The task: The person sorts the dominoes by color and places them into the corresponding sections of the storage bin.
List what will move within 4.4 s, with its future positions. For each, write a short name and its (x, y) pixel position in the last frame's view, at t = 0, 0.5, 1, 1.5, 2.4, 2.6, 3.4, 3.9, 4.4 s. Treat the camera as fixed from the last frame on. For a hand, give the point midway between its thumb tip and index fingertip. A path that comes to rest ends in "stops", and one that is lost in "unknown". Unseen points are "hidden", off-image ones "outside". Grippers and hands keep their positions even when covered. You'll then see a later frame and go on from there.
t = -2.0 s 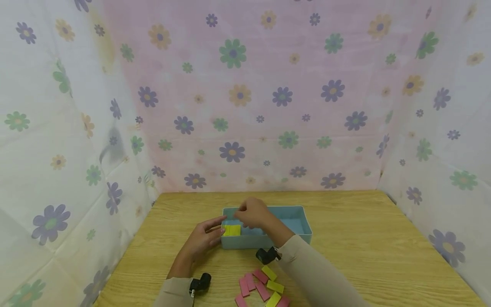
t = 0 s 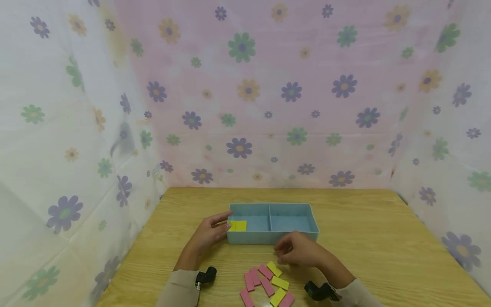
yellow domino: (274, 269) (274, 269) (275, 267) (278, 265) (279, 264) (279, 264) (273, 252) (273, 241) (272, 234)
right hand: (280, 257) (278, 265) (280, 265) (282, 264) (281, 267) (281, 267) (276, 252) (276, 239) (275, 232)

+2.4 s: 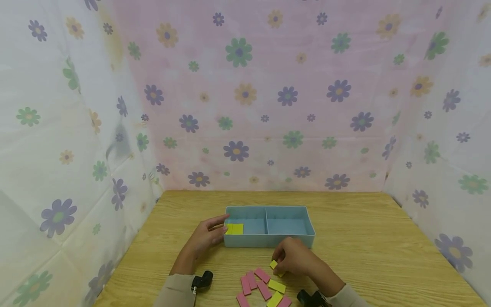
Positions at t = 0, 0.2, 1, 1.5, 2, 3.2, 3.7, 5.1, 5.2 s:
yellow domino: (275, 267) (276, 267) (270, 254) (270, 243) (268, 236) (261, 232) (256, 223) (249, 222) (249, 223)
right hand: (278, 270) (278, 270) (272, 255) (272, 241) (271, 235) (264, 230) (260, 221) (256, 222) (256, 222)

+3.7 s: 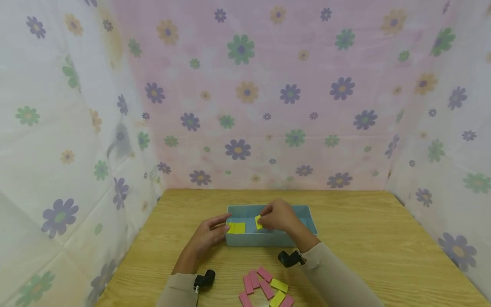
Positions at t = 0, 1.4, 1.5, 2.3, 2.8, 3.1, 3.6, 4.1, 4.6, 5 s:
yellow domino: (259, 223) (251, 221) (251, 222) (251, 228) stops
right hand: (263, 221) (258, 221) (258, 221) (255, 216) (246, 210) (244, 211) (244, 210) (253, 220) (269, 244) (278, 264)

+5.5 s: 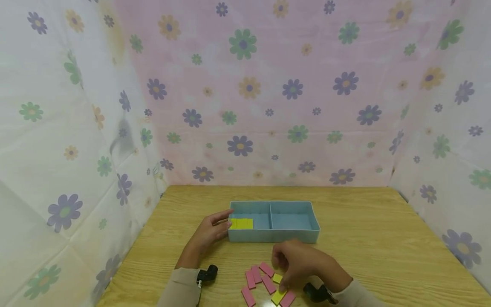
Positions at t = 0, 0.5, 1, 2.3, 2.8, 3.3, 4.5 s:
yellow domino: (278, 278) (279, 268) (279, 260) (279, 260) (278, 254) (273, 243) (264, 214)
yellow domino: (278, 296) (279, 281) (279, 276) stops
right hand: (284, 280) (285, 271) (284, 265) (285, 263) (282, 257) (278, 245) (268, 211)

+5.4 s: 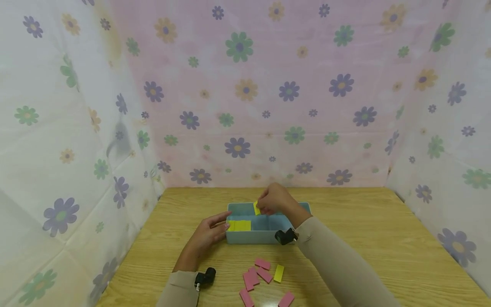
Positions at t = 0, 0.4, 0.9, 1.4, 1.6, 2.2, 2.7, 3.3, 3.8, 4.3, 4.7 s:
yellow domino: (257, 208) (258, 212) (257, 215) (256, 225) (257, 225) (257, 225) (258, 225) (255, 226) stops
right hand: (262, 207) (263, 211) (261, 214) (259, 215) (260, 214) (248, 208) (247, 211) (247, 209) (247, 209) (248, 207) (257, 215)

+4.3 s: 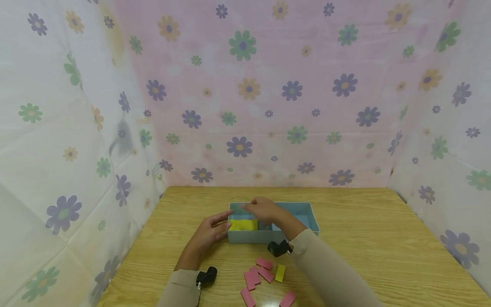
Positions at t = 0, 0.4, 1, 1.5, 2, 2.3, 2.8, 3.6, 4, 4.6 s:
right hand: (250, 207) (259, 215) (280, 236) (293, 253) (297, 263) (295, 265) (290, 265) stops

